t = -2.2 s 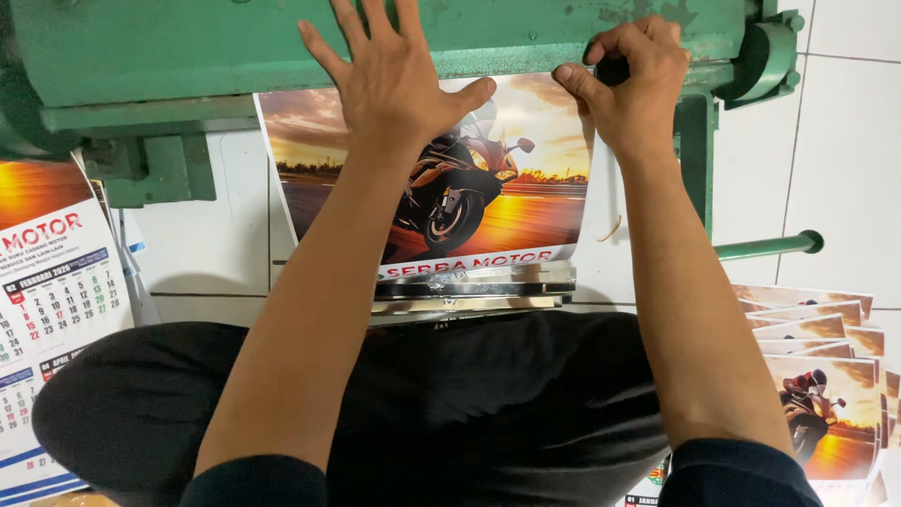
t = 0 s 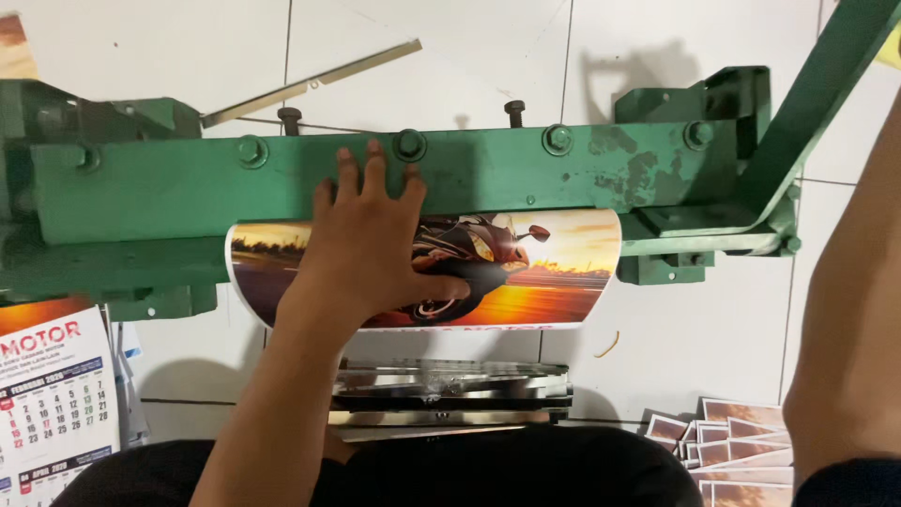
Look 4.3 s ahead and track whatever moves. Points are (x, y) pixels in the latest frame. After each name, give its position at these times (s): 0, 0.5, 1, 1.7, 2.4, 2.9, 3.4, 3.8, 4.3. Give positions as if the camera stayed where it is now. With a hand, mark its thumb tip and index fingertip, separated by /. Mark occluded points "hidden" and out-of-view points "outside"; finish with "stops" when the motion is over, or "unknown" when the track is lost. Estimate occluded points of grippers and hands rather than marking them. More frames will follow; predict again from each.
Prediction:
motorcycle wall calendar: (436, 282) (434, 283) (432, 296) (415, 312) (420, 299) (416, 292) (419, 306) (418, 306) (415, 291)
green crimping machine lever: hidden (781, 405) (687, 359) (688, 370) (711, 368) (708, 374) (713, 399) (742, 409) (720, 378)
left hand: (467, 298)/(416, 178) (453, 294)/(408, 254) (456, 329)/(425, 292) (457, 321)/(423, 279) (459, 338)/(428, 283) (465, 336)/(426, 266) (467, 345)/(427, 276) (473, 352)/(428, 271) (470, 352)/(420, 265)

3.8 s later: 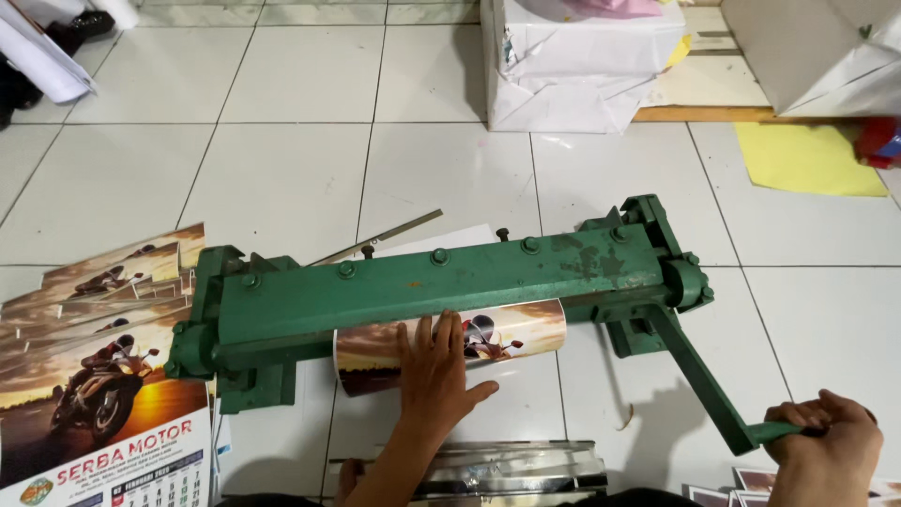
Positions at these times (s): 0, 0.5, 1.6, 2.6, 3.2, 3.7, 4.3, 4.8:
motorcycle wall calendar: (450, 349) (448, 340) (449, 340) (452, 338) (448, 344) (473, 383) outside outside
green crimping machine lever: (724, 415) (715, 411) (700, 414) (734, 418) (676, 396) stops
left hand: (495, 389)/(456, 318) (493, 389)/(450, 319) (486, 377)/(454, 315) (492, 390)/(454, 314) (476, 391)/(460, 327) (438, 372)/(438, 363) outside outside/(325, 494)
right hand: (816, 399)/(832, 429) (808, 400)/(821, 416) (789, 402)/(793, 425) (824, 407)/(829, 419) (629, 377)/(642, 368) (579, 392)/(582, 383) outside outside

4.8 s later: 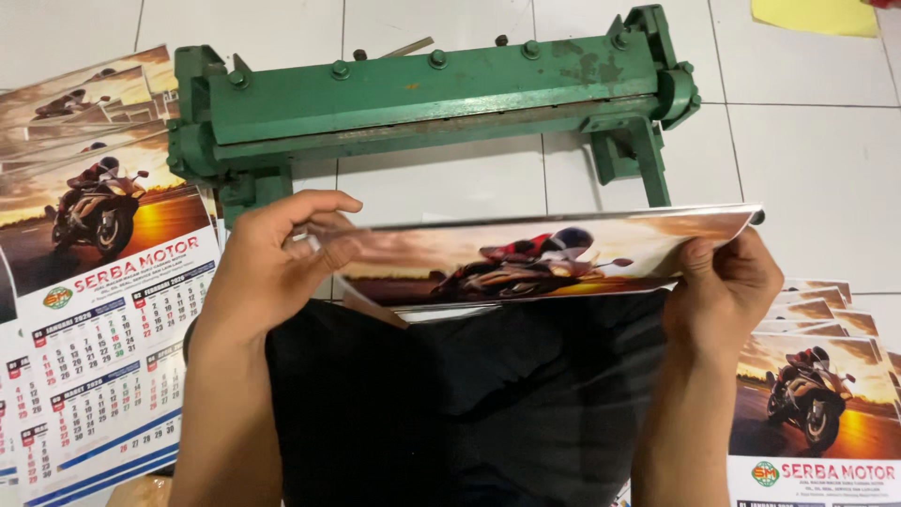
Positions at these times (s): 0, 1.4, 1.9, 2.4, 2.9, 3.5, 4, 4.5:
motorcycle wall calendar: (528, 275) (499, 184) (499, 185) (500, 171) (502, 184) (499, 222) (396, 309) (362, 308)
green crimping machine lever: (656, 190) (656, 190) (668, 220) (680, 220) (691, 219) (653, 212) stops
left hand: (357, 246)/(356, 224) (395, 146)/(380, 177) (396, 146)/(380, 177) (395, 140)/(379, 171) (398, 150)/(382, 180) (396, 194)/(407, 189) (338, 266)/(355, 263) (204, 218)/(221, 223)
right hand: (702, 247)/(702, 241) (674, 135)/(685, 145) (775, 200)/(730, 214) unknown

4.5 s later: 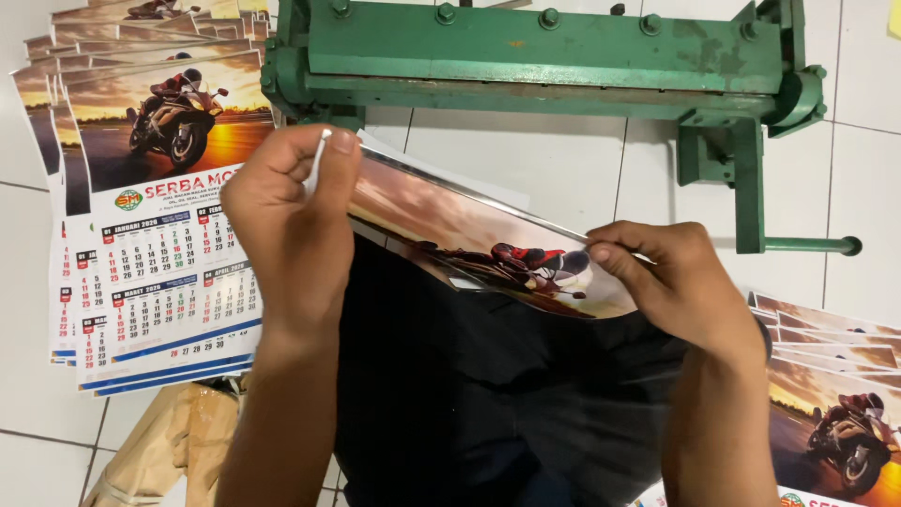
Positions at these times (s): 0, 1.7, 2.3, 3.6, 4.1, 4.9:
motorcycle wall calendar: (472, 261) (21, 220) (217, 220) (193, 200) stops
left hand: (339, 138)/(351, 146) outside (237, 170)/(206, 148) (511, 207)/(517, 188) (500, 226)/(508, 214) (499, 214)/(506, 218)
right hand: (596, 258)/(590, 260) outside (528, 206)/(539, 206) (554, 252)/(554, 241) (550, 260)/(549, 242) (566, 227)/(566, 219)

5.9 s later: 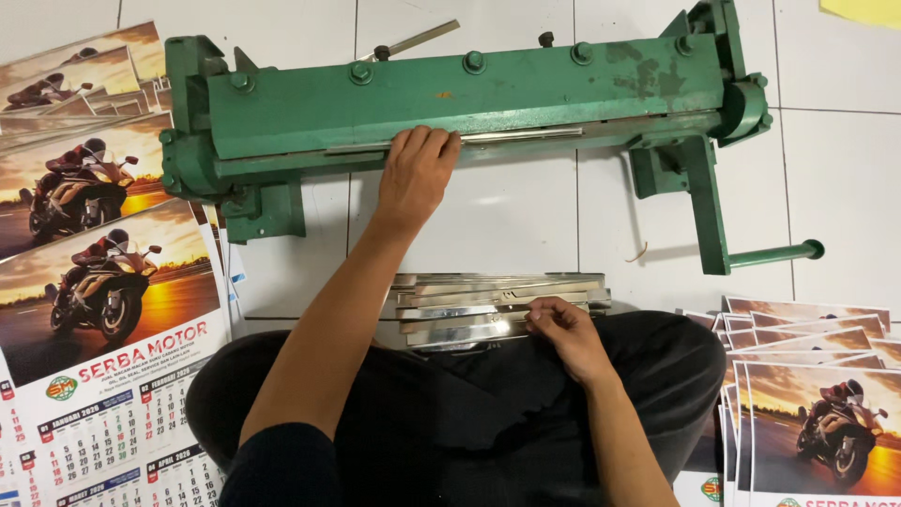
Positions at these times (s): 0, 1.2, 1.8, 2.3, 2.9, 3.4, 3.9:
motorcycle wall calendar: (824, 472) (885, 502) outside (771, 390) (640, 326) (534, 277) (498, 204)
thin metal binding strip: (455, 139) (485, 141) (485, 129) stops
left hand: (450, 149)/(456, 148) (493, 211)/(484, 141) (610, 339)/(584, 266) (552, 275)/(533, 265) (376, 363)/(385, 311) (407, 260)/(386, 247) (378, 188)/(354, 167)
right hand: (533, 322)/(531, 313) (763, 400)/(804, 389) (826, 464)/(828, 450) (724, 378)/(766, 338) (814, 272)/(817, 277) (644, 234)/(666, 211) (599, 163)/(620, 141)

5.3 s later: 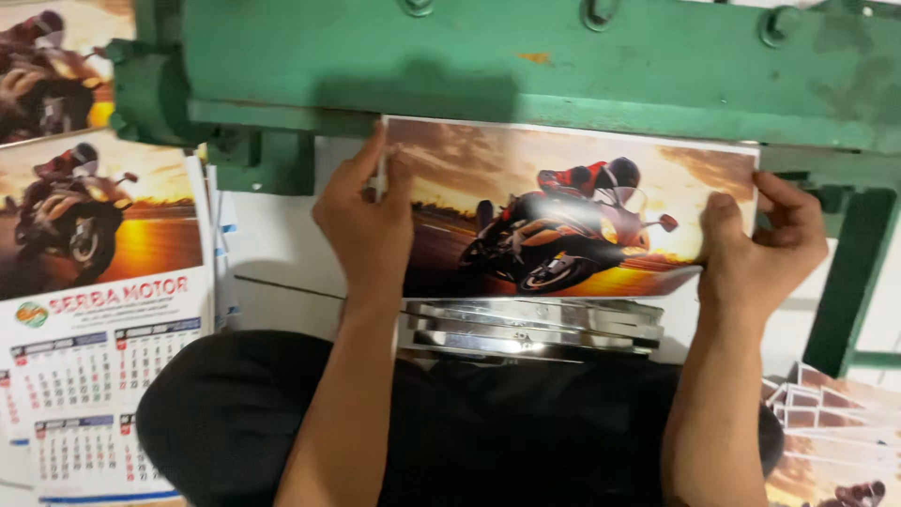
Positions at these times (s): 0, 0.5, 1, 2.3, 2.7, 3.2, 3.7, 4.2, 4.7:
motorcycle wall calendar: (563, 232) (566, 229) (580, 218) (593, 222) (594, 219) (587, 219) (586, 214) (574, 216) (582, 220)
left hand: (397, 166)/(378, 131) (406, 159)/(387, 130) (409, 161)/(388, 128) (412, 156)/(394, 143) (409, 154)/(393, 142) (395, 159)/(380, 150) (404, 155)/(385, 133) (399, 156)/(390, 137) (404, 145)/(393, 144)
right hand: (727, 204)/(761, 184) (729, 194)/(762, 175) (734, 190)/(772, 167) (742, 189)/(780, 175) (742, 188)/(788, 173) (725, 183)/(765, 166) (726, 186)/(740, 183) (723, 184)/(695, 196) (730, 188)/(750, 172)

